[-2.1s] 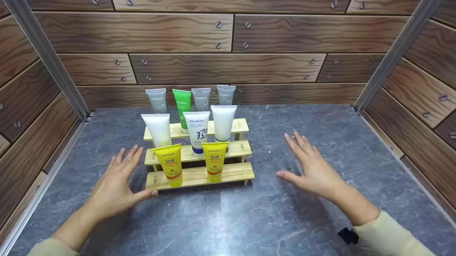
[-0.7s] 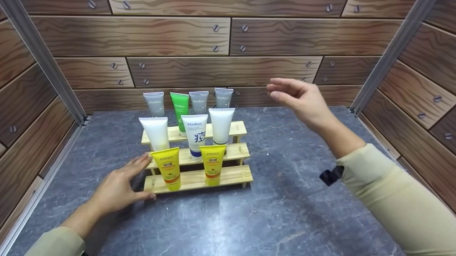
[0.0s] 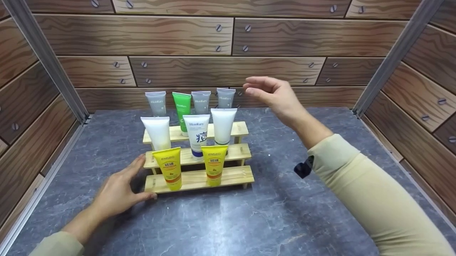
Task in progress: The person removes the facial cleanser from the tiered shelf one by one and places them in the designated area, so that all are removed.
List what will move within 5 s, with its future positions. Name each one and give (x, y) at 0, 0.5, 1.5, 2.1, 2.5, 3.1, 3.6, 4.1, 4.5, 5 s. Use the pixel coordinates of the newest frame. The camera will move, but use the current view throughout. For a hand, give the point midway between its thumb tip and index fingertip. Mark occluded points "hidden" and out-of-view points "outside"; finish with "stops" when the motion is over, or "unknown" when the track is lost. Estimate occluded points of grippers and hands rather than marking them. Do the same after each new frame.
gray cleanser tube with white cap: (225, 105) (225, 105) (226, 104) (255, 102) (272, 109) (275, 124) (271, 136) (264, 140) (262, 144) (259, 145)
left hand: (160, 177) (164, 185) stops
right hand: (252, 91) (243, 94) (232, 97) (263, 88) (278, 92) (280, 109) (275, 121) (270, 126) (267, 129) (264, 132)

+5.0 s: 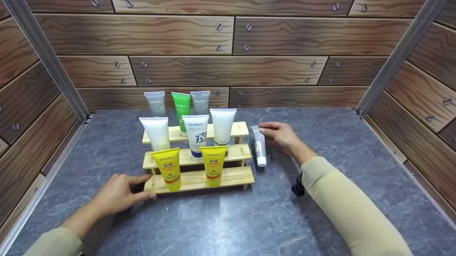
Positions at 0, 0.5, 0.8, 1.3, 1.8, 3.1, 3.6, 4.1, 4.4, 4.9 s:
right hand: (265, 132) (262, 135) (262, 137) (260, 139) (260, 139) (259, 140) (266, 137) (269, 126) (267, 117) (256, 94)

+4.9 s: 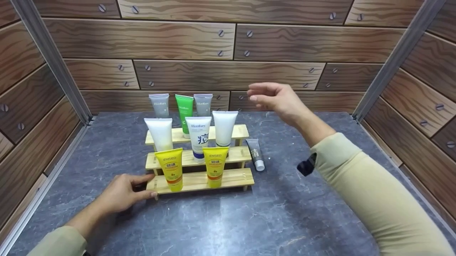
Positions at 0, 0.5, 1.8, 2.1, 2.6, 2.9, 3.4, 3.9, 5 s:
gray cleanser tube with white cap: (203, 112) (203, 112) (204, 111) (204, 111) (212, 106) (229, 95) (258, 92) (273, 100) (278, 119)
right hand: (256, 98) (238, 90) (211, 105) (211, 109) (220, 99) (237, 89) (266, 83) (281, 89) (288, 105)

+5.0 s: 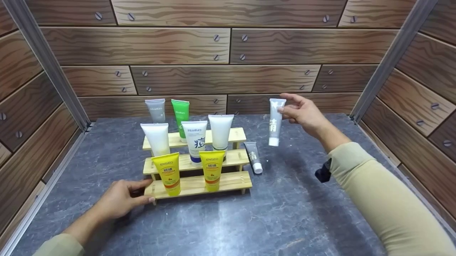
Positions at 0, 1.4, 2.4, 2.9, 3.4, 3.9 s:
gray cleanser tube with white cap: (275, 122) (274, 143) (268, 151) (267, 153) stops
right hand: (284, 107) (280, 133) (274, 142) (274, 145) (272, 147) (271, 147)

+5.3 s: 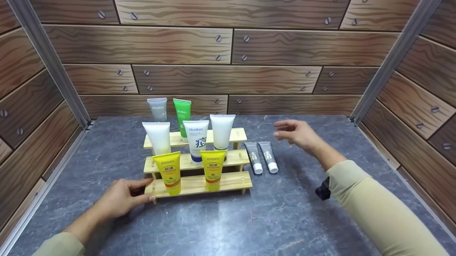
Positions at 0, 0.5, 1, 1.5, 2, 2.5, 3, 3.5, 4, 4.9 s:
green cleanser tube with white cap: (183, 119) (183, 119) (183, 119) (183, 119) (183, 119) (183, 119) (184, 118) (188, 116) (203, 99) (251, 102)
right hand: (279, 133) (263, 118) (246, 96) (213, 89) (197, 96) (191, 105) (189, 111) (195, 109) (213, 91) (263, 92)

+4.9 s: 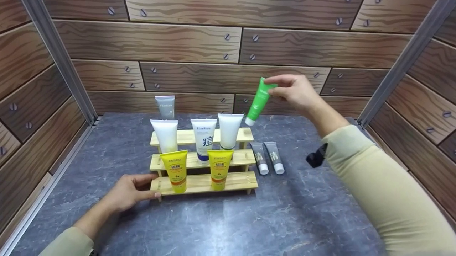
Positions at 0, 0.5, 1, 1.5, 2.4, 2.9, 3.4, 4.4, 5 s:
green cleanser tube with white cap: (259, 102) (278, 113) (289, 123) (296, 132) (295, 143) (293, 148) (292, 153) (287, 158) (288, 157)
right hand: (271, 92) (289, 103) (298, 111) (302, 117) (301, 128) (298, 134) (296, 139) (290, 146) (290, 146)

